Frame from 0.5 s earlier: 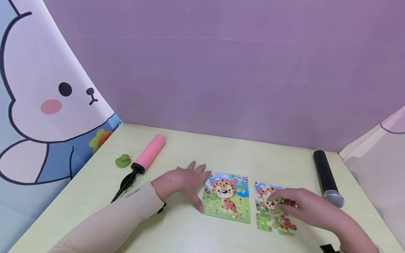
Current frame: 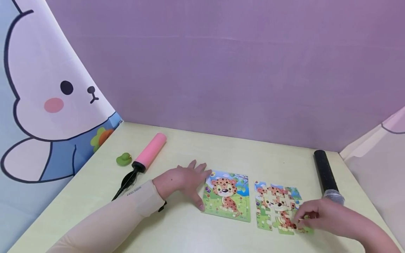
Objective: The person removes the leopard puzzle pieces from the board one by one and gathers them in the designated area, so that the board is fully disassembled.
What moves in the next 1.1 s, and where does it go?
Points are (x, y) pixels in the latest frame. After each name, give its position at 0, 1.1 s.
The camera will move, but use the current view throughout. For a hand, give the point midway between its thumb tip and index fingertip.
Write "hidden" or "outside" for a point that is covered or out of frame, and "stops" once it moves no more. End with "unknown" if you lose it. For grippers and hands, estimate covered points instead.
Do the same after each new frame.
green jigsaw puzzle piece: (304, 226) (308, 235)

